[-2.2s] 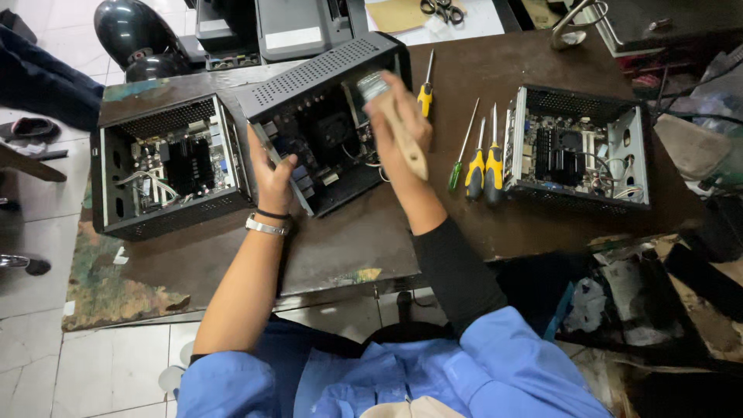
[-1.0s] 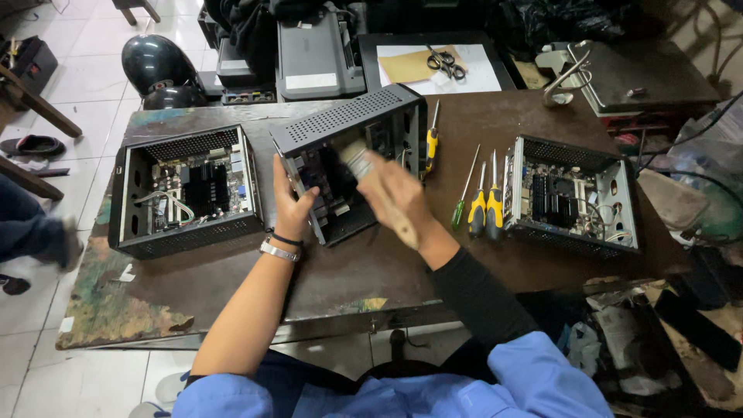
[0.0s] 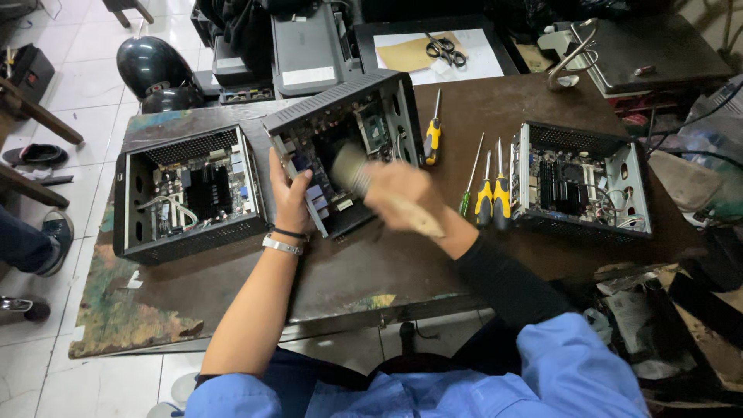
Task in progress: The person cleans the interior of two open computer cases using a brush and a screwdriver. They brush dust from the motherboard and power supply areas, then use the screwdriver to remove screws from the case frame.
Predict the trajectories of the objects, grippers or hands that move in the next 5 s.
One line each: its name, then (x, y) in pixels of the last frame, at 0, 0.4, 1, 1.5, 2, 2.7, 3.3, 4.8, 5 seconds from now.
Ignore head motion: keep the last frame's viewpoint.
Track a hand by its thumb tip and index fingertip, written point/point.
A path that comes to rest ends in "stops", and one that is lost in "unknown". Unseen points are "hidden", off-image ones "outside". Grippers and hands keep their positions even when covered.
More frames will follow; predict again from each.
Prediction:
open black computer case with memory stick: (345, 153) (346, 154) (345, 155) (346, 157) (349, 156) (362, 160) (329, 158) (164, 184) (164, 184)
wooden-handled paintbrush: (387, 195) (382, 227) (393, 205) (427, 174) (418, 194) (459, 157) (407, 152) (463, 158) (458, 164)
left hand: (313, 171)/(282, 136) (309, 174)/(277, 143) (319, 177)/(278, 139) (319, 181)/(278, 145) (321, 187)/(282, 147) (326, 196)/(281, 158) (281, 169)/(258, 158) (87, 207)/(28, 175) (242, 211)/(211, 173)
right hand: (365, 195)/(369, 175) (366, 222)/(368, 210) (374, 247)/(367, 226) (406, 173)/(397, 168) (401, 188)/(388, 183) (456, 128)/(451, 111) (395, 153)/(404, 133) (460, 139)/(473, 117) (466, 146)/(482, 125)

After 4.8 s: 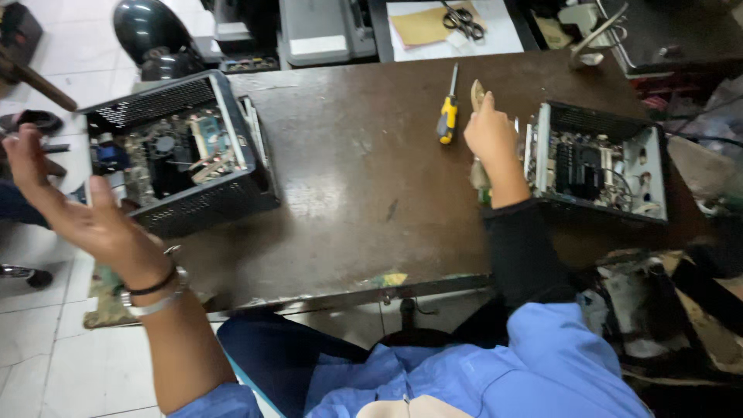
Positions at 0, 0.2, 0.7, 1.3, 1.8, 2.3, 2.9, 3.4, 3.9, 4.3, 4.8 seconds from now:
open black computer case with black heatsink: (600, 164) (600, 164) (590, 165) (626, 161) (520, 175) (402, 226) (400, 220) (397, 221) (390, 204) stops
left hand: (96, 176)/(32, 141) (256, 186)/(225, 145) (446, 193)/(452, 168) (563, 217)/(541, 168) (468, 258)/(441, 210) (369, 286)/(339, 260) (366, 273)/(338, 260) (367, 279)/(340, 260) (366, 274)/(337, 245) (324, 293)/(333, 293) (370, 286)/(315, 212)
right hand: (473, 117)/(487, 94) (480, 124)/(497, 103) (641, 169)/(648, 163) (667, 172)/(698, 152) (574, 169)/(592, 147) (442, 192)/(456, 195) (445, 185)/(463, 188) (438, 187)/(456, 187) (451, 146)/(449, 142) (445, 148)/(430, 139) (441, 145)/(435, 134)

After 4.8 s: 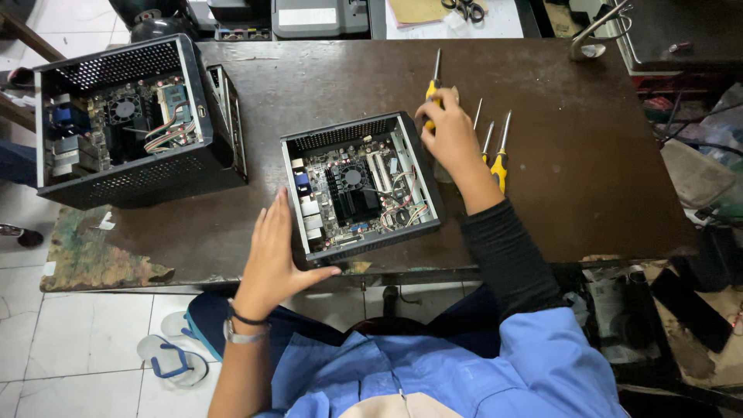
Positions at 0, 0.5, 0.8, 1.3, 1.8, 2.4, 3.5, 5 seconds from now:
yellow and black screwdriver: (432, 94) (515, 69) (534, 75) (420, 76) (423, 74) (424, 69) (410, 94) (418, 76)
left hand: (336, 273)/(283, 192) (313, 143)/(287, 120) (327, 127)/(321, 125) (322, 124)/(314, 135) (322, 125)/(313, 136) (322, 126)/(313, 135) (322, 125)/(312, 135) (322, 125)/(309, 129)
right hand: (427, 131)/(421, 119) (514, 82)/(552, 66) (557, 75)/(607, 51) (411, 74)/(430, 45) (415, 67)/(432, 40) (417, 57)/(433, 27) (394, 69)/(421, 68) (407, 56)/outside

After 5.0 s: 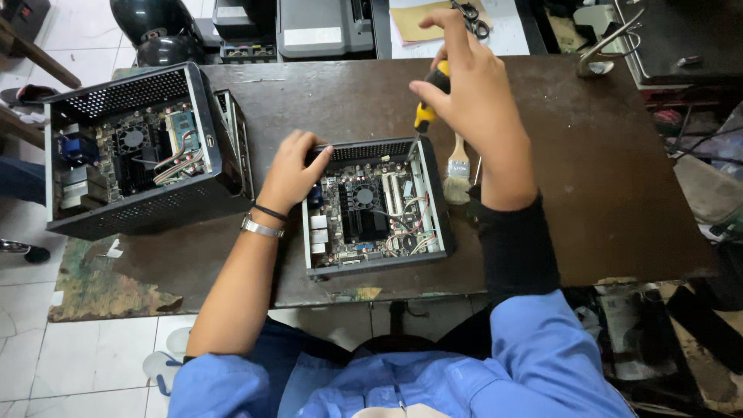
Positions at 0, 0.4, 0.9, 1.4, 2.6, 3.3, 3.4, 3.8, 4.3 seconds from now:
yellow and black screwdriver: (430, 102) (423, 101) (428, 105) (433, 106) (424, 116) (429, 118) (430, 117) (419, 113) (422, 122)
left hand: (331, 149)/(317, 152) (425, 128)/(413, 94) (428, 130)/(429, 105) (434, 137)/(425, 120) (423, 137)/(412, 125) (422, 141)/(420, 120) (424, 141)/(420, 119) (426, 138)/(411, 123) (424, 134)/(421, 124)
right hand: (420, 84)/(426, 30) (403, 107)/(399, 25) (431, 111)/(413, 70) (425, 123)/(416, 80) (411, 128)/(392, 65) (420, 134)/(398, 69) (418, 131)/(399, 68) (411, 116)/(396, 54) (434, 114)/(392, 64)

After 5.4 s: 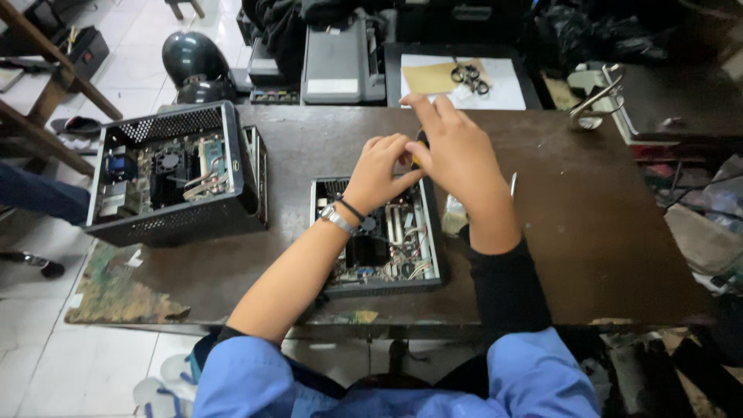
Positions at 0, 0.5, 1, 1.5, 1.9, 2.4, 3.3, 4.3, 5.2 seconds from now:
yellow and black screwdriver: (417, 152) (418, 157) (416, 150) (429, 141) (421, 153) (410, 162) (418, 163) hidden (417, 149)
right hand: (409, 149)/(407, 103) (412, 148)/(406, 110) (405, 160)/(402, 121) (409, 143)/(409, 102) (398, 143)/(410, 98) (405, 148)/(404, 102) (409, 159)/(402, 117) (404, 149)/(403, 104) (409, 155)/(404, 114)

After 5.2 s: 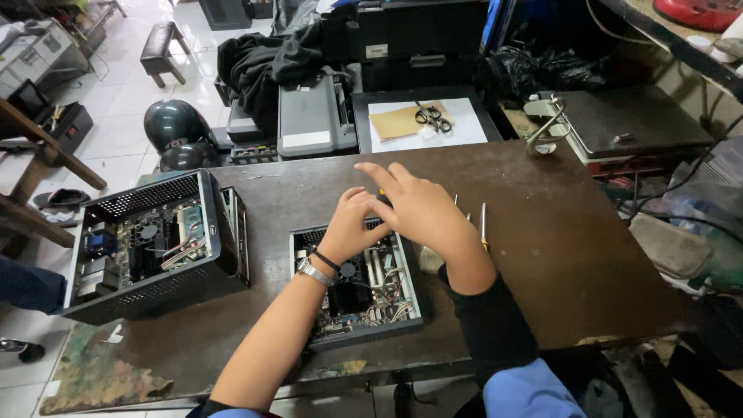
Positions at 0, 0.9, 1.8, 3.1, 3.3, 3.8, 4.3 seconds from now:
yellow and black screwdriver: (383, 195) (385, 197) (389, 196) (393, 213) (395, 205) (391, 199) (392, 213)
left hand: (396, 225)/(385, 214) (394, 226)/(387, 215) (393, 223)/(385, 215) (402, 228)/(386, 213) (396, 225)/(383, 215) (379, 234)/(378, 230) (381, 242)/(376, 239)
right hand: (373, 204)/(364, 167) (375, 207)/(366, 172) (376, 214)/(365, 174) (376, 196)/(381, 170) (385, 206)/(360, 172) (374, 203)/(370, 160) (374, 205)/(370, 155)

